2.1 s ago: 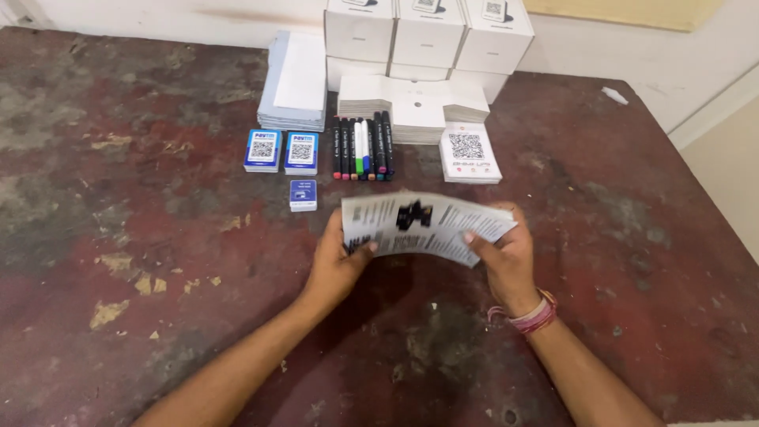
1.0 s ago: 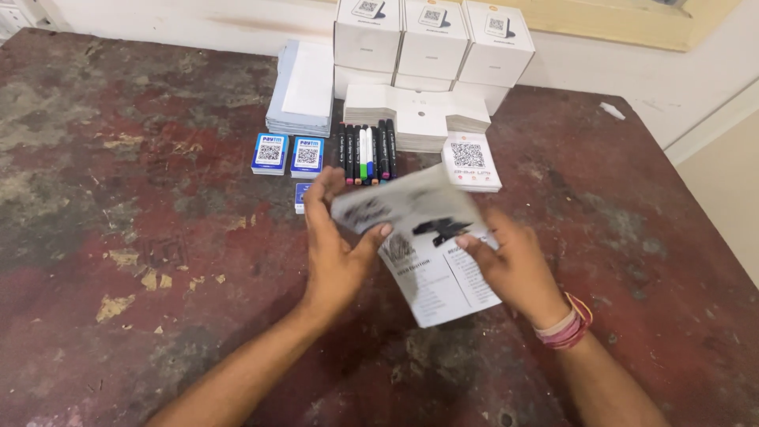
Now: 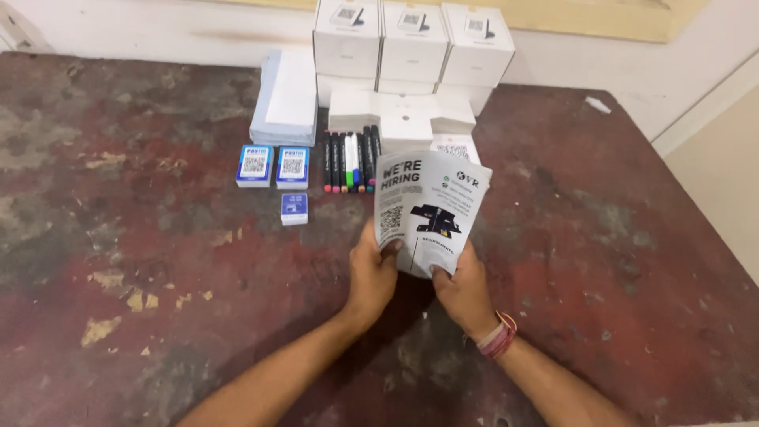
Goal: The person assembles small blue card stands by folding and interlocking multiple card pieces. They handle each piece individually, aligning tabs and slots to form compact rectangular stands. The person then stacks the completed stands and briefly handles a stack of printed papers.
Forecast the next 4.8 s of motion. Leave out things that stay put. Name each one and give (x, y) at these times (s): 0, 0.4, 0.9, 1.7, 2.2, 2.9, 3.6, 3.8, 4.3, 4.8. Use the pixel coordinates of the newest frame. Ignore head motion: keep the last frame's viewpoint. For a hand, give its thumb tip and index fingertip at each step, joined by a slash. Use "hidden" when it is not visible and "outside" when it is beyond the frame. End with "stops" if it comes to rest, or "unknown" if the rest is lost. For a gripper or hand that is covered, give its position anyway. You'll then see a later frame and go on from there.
stack of printed hiring flyers: (426, 217) (401, 209) (422, 229) (417, 218) (426, 235) (455, 214) (445, 212) (435, 207) (443, 245) (436, 225)
left hand: (394, 241)/(391, 215) (406, 246)/(400, 227) (377, 219)/(371, 190) (368, 222)/(358, 202) (369, 218)/(386, 191) (414, 223)/(406, 202) (406, 223)/(399, 211) (403, 218)/(395, 205) (413, 230)/(407, 215) (373, 216)/(376, 199)
right hand: (436, 264)/(446, 231) (437, 254)/(438, 230) (461, 241)/(471, 217) (443, 243)/(446, 225) (468, 240)/(482, 210) (451, 252)/(467, 220) (443, 245)/(459, 211) (439, 246)/(450, 212) (481, 264)/(462, 232) (503, 225)/(503, 207)

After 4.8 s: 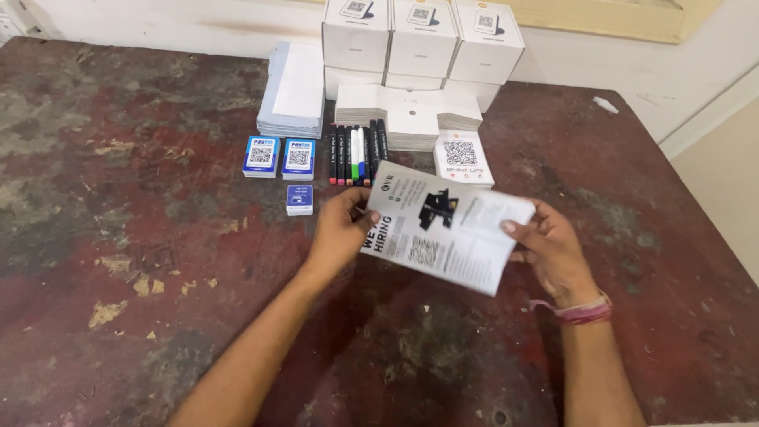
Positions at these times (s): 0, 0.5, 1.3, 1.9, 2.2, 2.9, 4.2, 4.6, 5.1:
left hand: (379, 216)/(383, 200) (358, 223)/(361, 207) (371, 227)/(373, 207) (384, 236)/(378, 217) (388, 231)/(388, 219) (392, 226)/(392, 217) (392, 227)/(377, 218) (404, 243)/(386, 219) (394, 317)/(398, 298)
right hand: (509, 229)/(509, 211) (479, 236)/(483, 227) (483, 245)/(487, 215) (487, 239)/(487, 223) (503, 231)/(492, 223) (505, 232)/(493, 220) (500, 232)/(492, 219) (520, 230)/(512, 206) (520, 233)/(511, 224)

